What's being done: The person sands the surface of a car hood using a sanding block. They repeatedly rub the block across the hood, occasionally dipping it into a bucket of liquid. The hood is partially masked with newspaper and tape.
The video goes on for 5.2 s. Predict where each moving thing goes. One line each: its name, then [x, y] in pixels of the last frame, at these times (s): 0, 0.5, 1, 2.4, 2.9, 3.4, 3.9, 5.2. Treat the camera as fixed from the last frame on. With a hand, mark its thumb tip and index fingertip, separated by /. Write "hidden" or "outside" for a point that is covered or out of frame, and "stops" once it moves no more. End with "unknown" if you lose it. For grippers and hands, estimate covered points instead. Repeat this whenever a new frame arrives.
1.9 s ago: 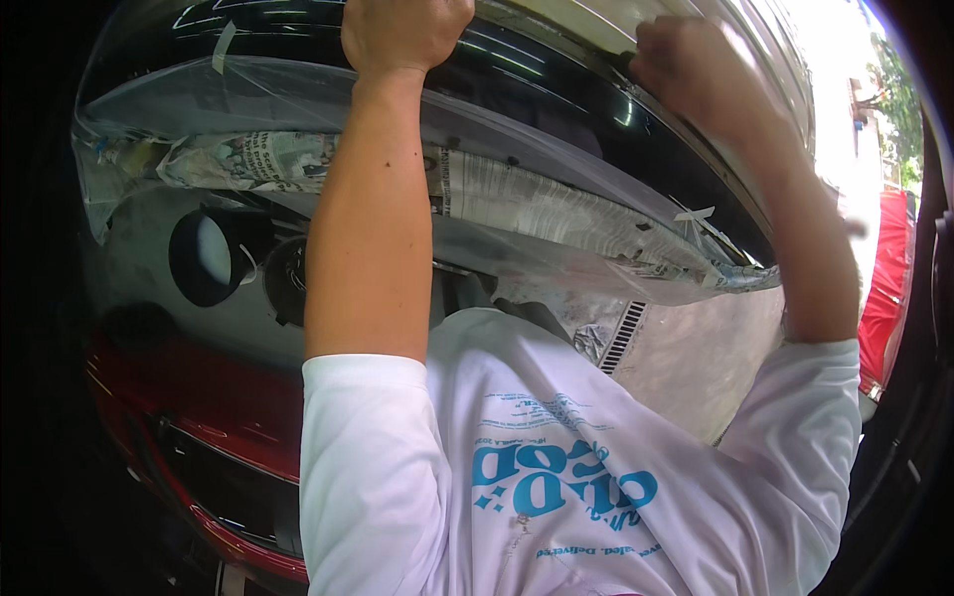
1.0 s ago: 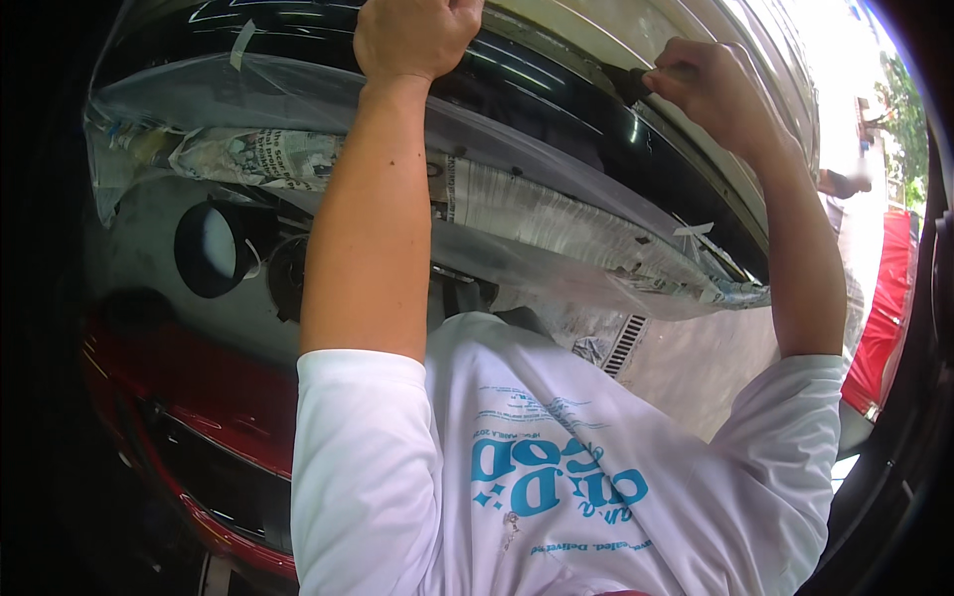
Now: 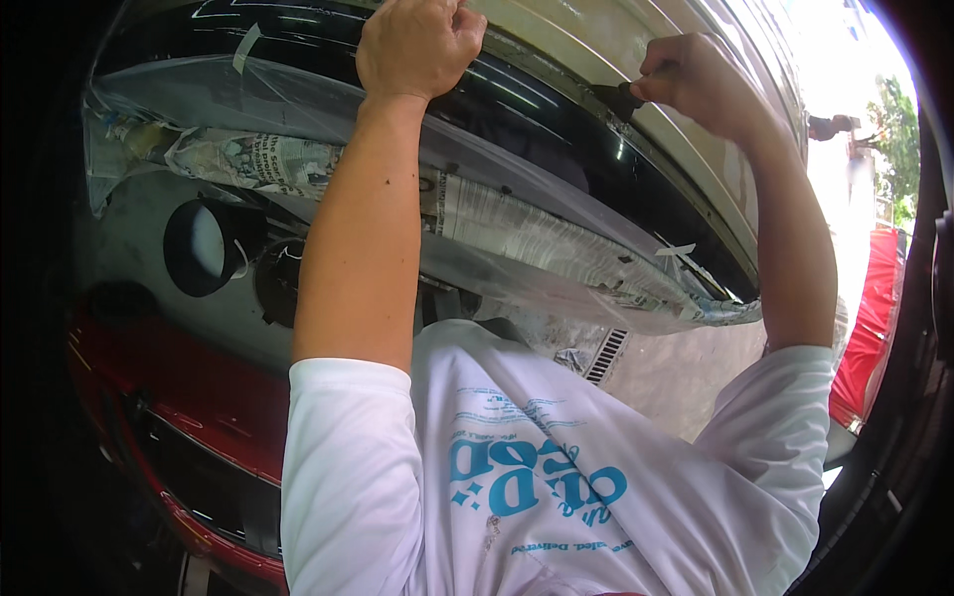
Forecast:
metal scraper with wooden handle: [632, 97] [644, 94] [751, 166] [656, 138] [653, 126] [658, 135] [652, 126] [646, 123]
right hand: [640, 86]/[654, 82] [654, 93]/[661, 76] [769, 180]/[747, 155] [669, 143]/[681, 143] [666, 128]/[674, 125] [667, 142]/[680, 143] [660, 131]/[675, 131] [657, 126]/[671, 124]

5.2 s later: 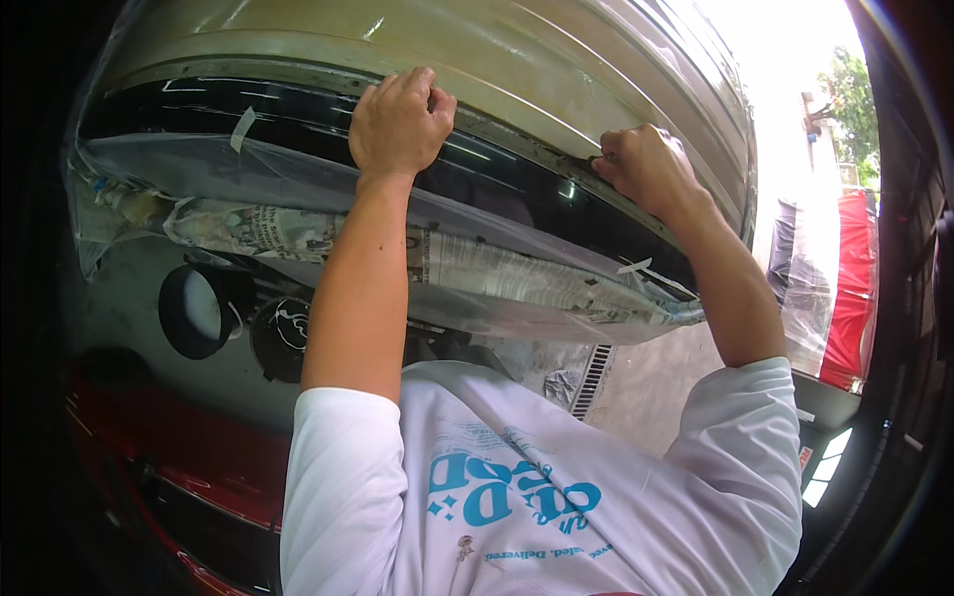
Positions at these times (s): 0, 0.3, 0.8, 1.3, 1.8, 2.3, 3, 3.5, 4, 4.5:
right hand: [604, 165]/[616, 161] [608, 149]/[619, 143] [609, 153]/[617, 143] [607, 157]/[618, 152] [592, 165]/[605, 158] [603, 169]/[617, 160] [599, 171]/[612, 161] [605, 172]/[622, 166] [619, 181]/[626, 171] [602, 176]/[612, 175]

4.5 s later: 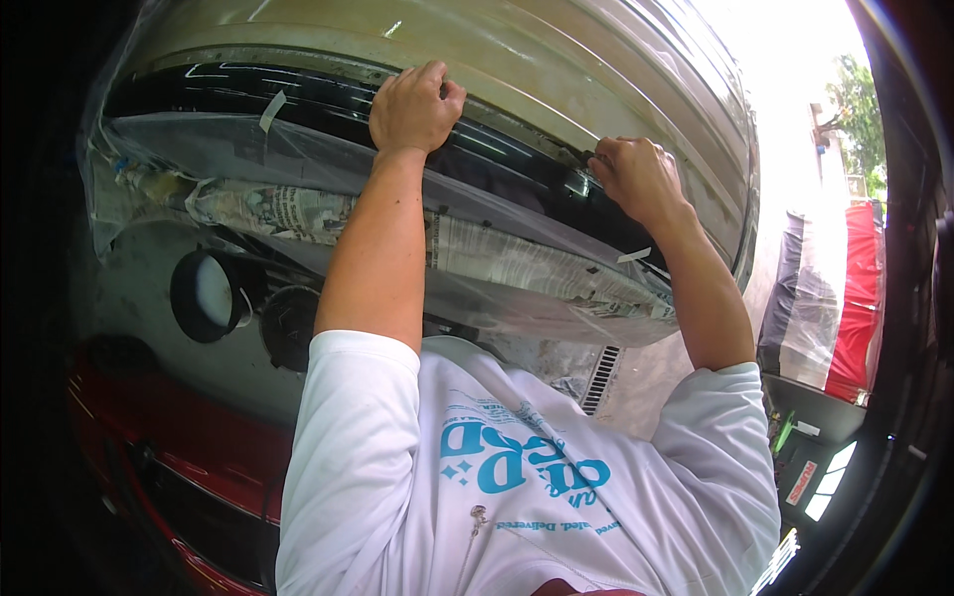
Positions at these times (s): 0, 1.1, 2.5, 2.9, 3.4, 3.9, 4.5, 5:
metal scraper with wooden handle: [590, 156] [591, 148] [589, 151] [589, 148] [574, 149] [579, 148] [574, 147] [572, 141]
right hand: [598, 165]/[607, 164] [595, 144]/[604, 138] [597, 145]/[606, 140] [597, 137]/[607, 136] [583, 145]/[595, 138] [585, 151]/[599, 143] [579, 145]/[595, 138] [581, 139]/[595, 135]

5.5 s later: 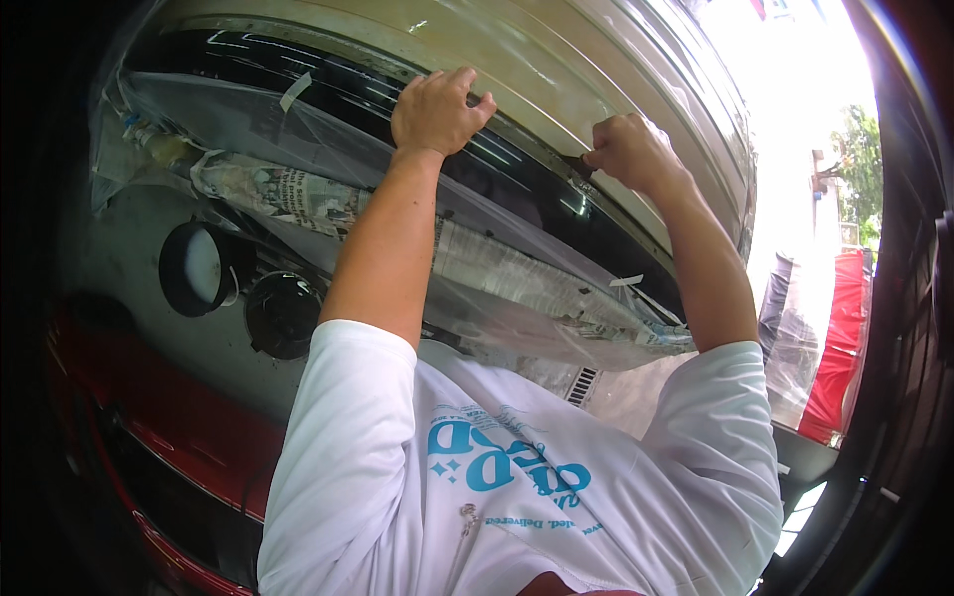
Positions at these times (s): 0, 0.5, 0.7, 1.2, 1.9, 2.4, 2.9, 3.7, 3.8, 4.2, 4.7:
metal scraper with wooden handle: [586, 164] [611, 163] [675, 187] [580, 180] [569, 158] [559, 146] [566, 152] [575, 157] [562, 147] [569, 153] [575, 160]
right hand: [594, 162]/[602, 153] [623, 165]/[632, 163] [688, 204]/[682, 201] [578, 190]/[581, 181] [563, 165]/[582, 159] [547, 150]/[564, 157] [557, 153]/[575, 162] [561, 156]/[580, 167] [554, 152]/[574, 163] [556, 154]/[575, 165] [559, 155]/[580, 168]

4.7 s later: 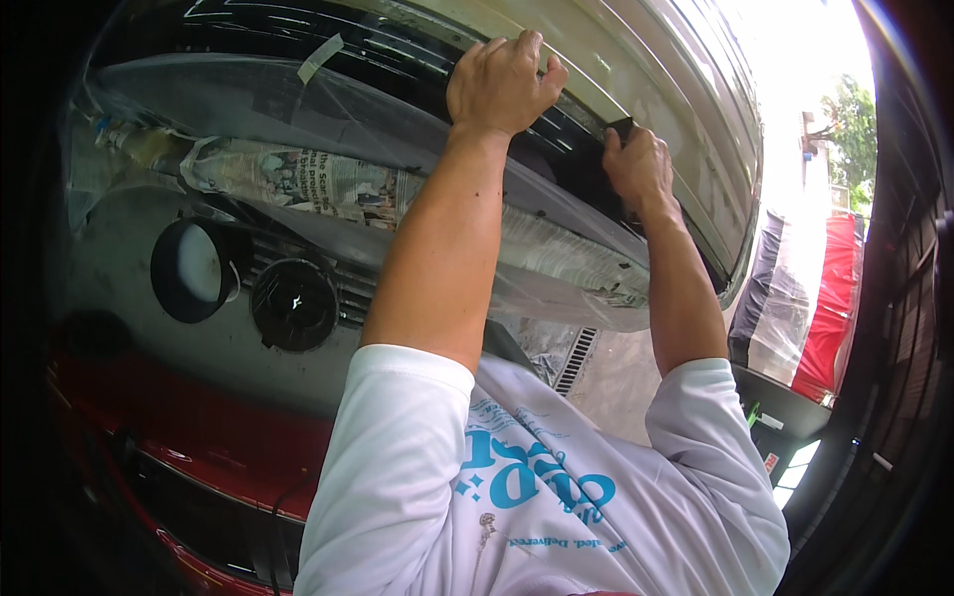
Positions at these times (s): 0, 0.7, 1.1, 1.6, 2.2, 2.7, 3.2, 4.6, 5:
metal scraper with wooden handle: [622, 136] [616, 127] [618, 131] [612, 126] [635, 147] [645, 156] [627, 143] stops
right hand: [608, 131]/[624, 143] [607, 129]/[621, 147] [608, 134]/[621, 145] [606, 131]/[620, 140] [620, 144]/[634, 153] [633, 154]/[644, 165] [618, 144]/[630, 155] [620, 138]/[629, 145] [613, 138]/[625, 148]

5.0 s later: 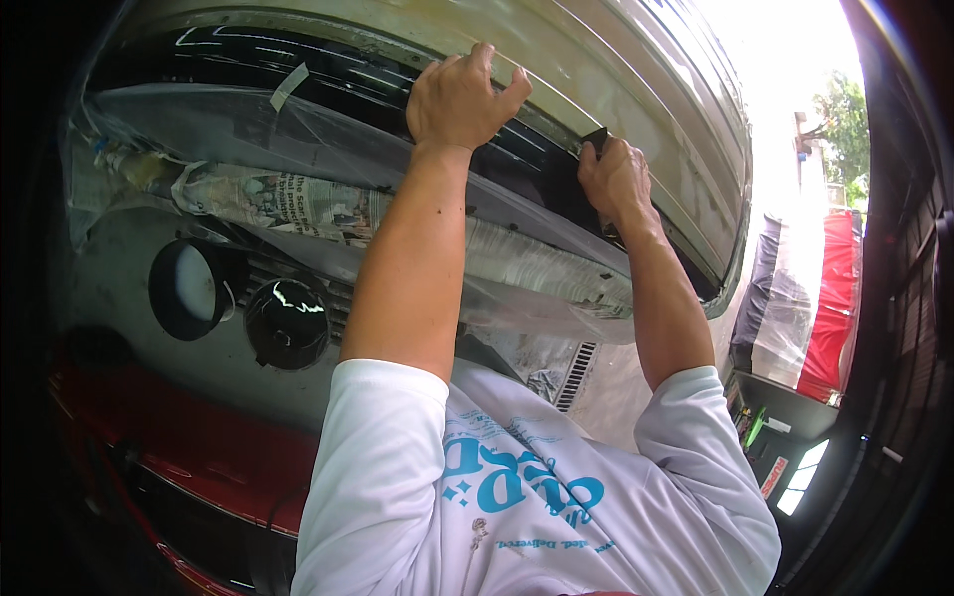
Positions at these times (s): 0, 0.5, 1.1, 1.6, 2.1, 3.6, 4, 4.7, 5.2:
metal scraper with wooden handle: [598, 145] [590, 134] [615, 157] [627, 165] [624, 167] [666, 399] [662, 385] [572, 351] [538, 330]
left hand: [522, 72]/[490, 49] [523, 73]/[491, 49] [521, 74]/[489, 50] [518, 72]/[486, 51] [510, 73]/[478, 51] [675, 218]/[653, 198] [634, 228]/[618, 236] [305, 372]/[299, 373] [294, 411]/[294, 414]
right hand: [585, 145]/[600, 155] [582, 142]/[595, 150] [598, 155]/[614, 164] [614, 166]/[629, 173] [618, 175]/[631, 182] [680, 378]/[669, 387] [677, 363]/[665, 370] [566, 340]/[565, 350] [522, 325]/[533, 331]

